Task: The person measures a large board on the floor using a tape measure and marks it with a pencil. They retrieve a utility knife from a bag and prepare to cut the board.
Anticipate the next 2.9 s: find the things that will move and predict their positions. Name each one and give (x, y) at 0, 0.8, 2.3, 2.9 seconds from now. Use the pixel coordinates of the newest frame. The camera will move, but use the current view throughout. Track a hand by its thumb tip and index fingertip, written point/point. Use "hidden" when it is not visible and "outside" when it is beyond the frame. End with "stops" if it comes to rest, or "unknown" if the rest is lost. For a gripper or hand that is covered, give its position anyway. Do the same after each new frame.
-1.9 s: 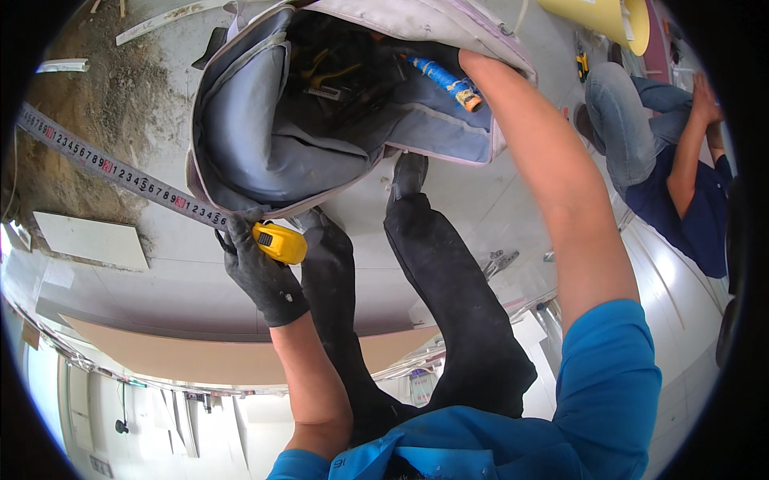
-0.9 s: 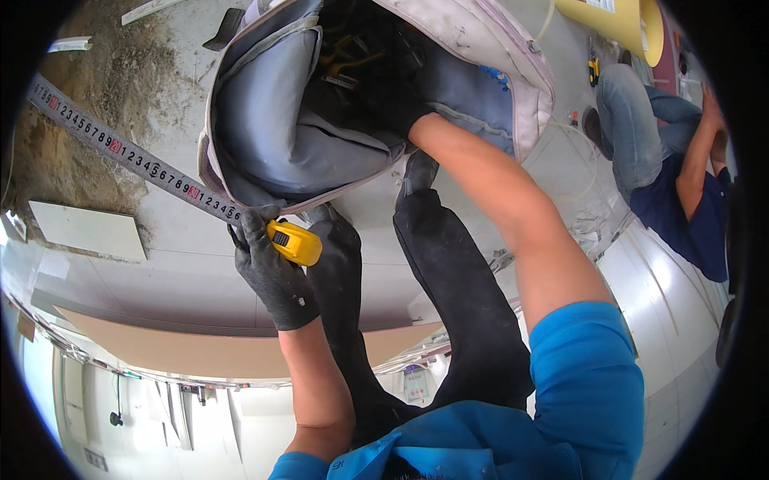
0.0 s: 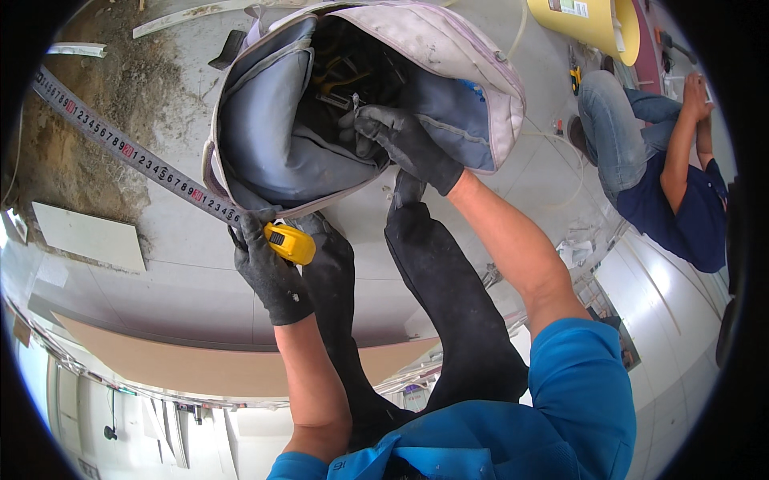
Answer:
hammer with orange and blue handle: (471, 89) (402, 49) (374, 144) (381, 100)
right hand: (360, 142)/(356, 123) (380, 74)/(378, 66) (372, 140)/(383, 129) (396, 136)/(398, 131)

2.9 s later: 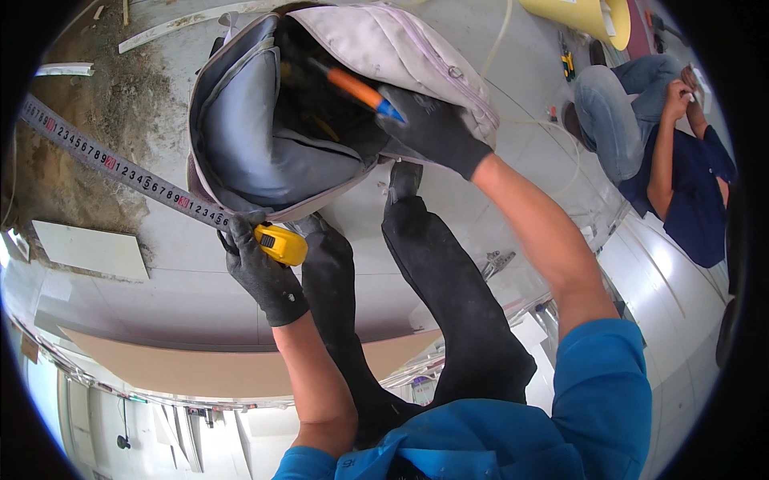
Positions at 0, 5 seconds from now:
yellow tape measure: (281, 245) outside
pale pink backpack with gray lining: (334, 108) (358, 90)
hammer with orange and blue handle: (370, 96) (345, 84)
left hand: (230, 219)/(253, 217) outside/(405, 467)
right hand: (387, 130)/(389, 125) outside/(364, 479)

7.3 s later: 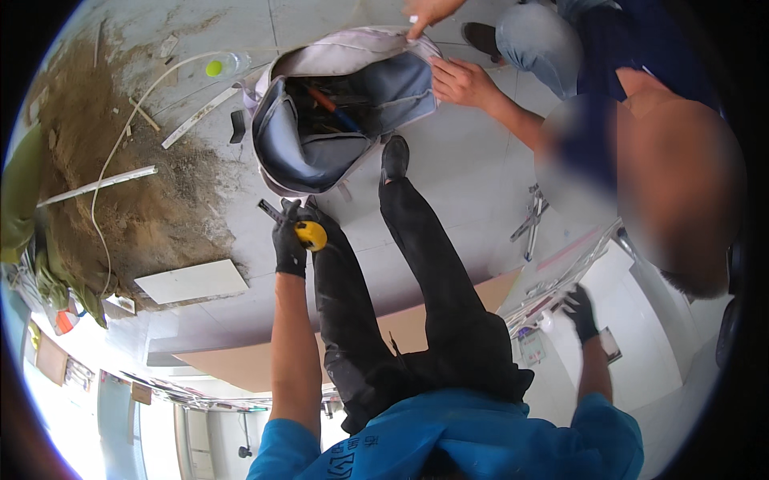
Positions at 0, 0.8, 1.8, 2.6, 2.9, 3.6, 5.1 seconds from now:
yellow tape measure: (311, 235) (326, 312) (322, 315) (320, 317) (319, 320) (336, 284) (285, 251)
pale pink backpack with gray lining: (334, 110) (334, 110) (334, 110) (334, 110) (334, 110) (334, 110) (293, 187)
yellow utility knife: hidden hidden hidden (575, 288) (575, 103) (490, 27) hidden
left hand: (292, 209)/(298, 202) (314, 278)/(321, 274) (306, 294)/(310, 288) (304, 289)/(312, 287) (302, 293)/(308, 288) (312, 255)/(319, 254) (256, 237)/(262, 239)
right hand: (569, 298)/(565, 287) (474, 365)/(477, 359) (452, 300)/(452, 293) (595, 273)/(590, 261) (587, 135)/(588, 126) (547, 87)/(537, 83) (301, 136)/(299, 129)

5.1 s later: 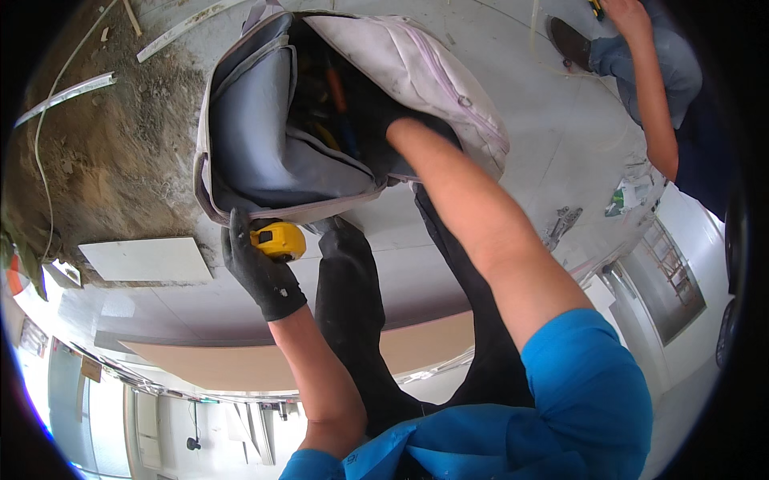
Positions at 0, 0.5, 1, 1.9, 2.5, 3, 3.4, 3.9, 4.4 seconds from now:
yellow tape measure: (279, 241) (280, 241) (262, 245) (255, 252) stops
left hand: (235, 212)/(245, 217) (236, 212)/(247, 217) (214, 222)/(227, 217) (212, 229)/(222, 221) (212, 230)/(220, 222) (207, 227)/(218, 225) (210, 230)/(215, 221) stops
right hand: (329, 80)/(326, 72) (319, 109)/(327, 70) (331, 106)/(334, 72) (341, 86)/(349, 60) (317, 136)/(327, 105) (365, 121)/(371, 82) (303, 117)/(305, 94) (304, 100)/(306, 93) (296, 102)/(301, 84)

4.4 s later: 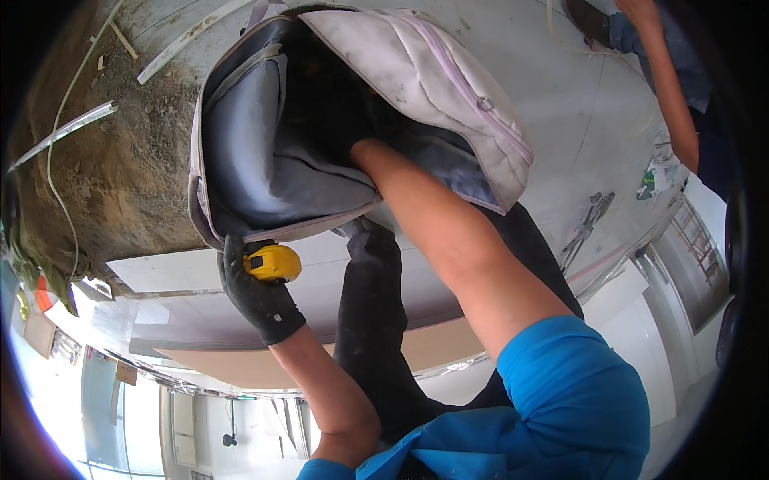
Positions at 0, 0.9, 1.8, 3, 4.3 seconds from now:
yellow tape measure: (274, 263) (286, 259) (294, 265) (280, 279) (268, 270)
pale pink backpack with gray lining: (348, 122) (331, 116) (312, 123) (323, 123) (333, 127)
left hand: (231, 244)/(233, 233) (242, 228)/(247, 224) (252, 230)/(261, 231) (248, 244)/(252, 242) (228, 251)/(233, 242)
right hand: (306, 106)/(311, 87) (376, 108)/(371, 73) (344, 106)/(340, 78) (300, 136)/(293, 116) (339, 131)/(335, 127)

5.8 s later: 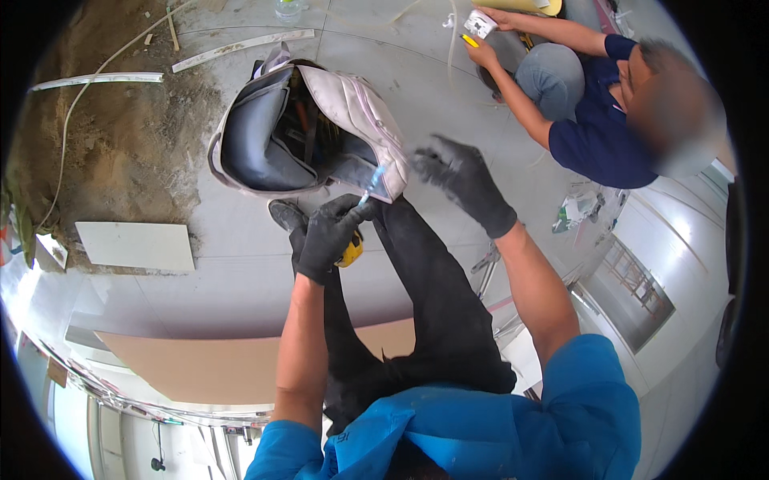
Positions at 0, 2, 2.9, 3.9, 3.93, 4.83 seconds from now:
yellow tape measure: (351, 251) (481, 321) (494, 354) hidden hidden hidden
blue pencil: (371, 186) (506, 329) (380, 313) (382, 333) (382, 331) (424, 231)
left hand: (368, 213)/(370, 215) (516, 326)/(518, 305) (383, 316)/(380, 289) (391, 323)/(395, 303) (389, 323)/(393, 304) (428, 233)/(432, 219)
right hand: (412, 177)/(410, 167) (464, 314)/(459, 285) (484, 346)/(478, 343) (474, 340)/(467, 330) (475, 341)/(468, 332) (511, 131)/(515, 129)

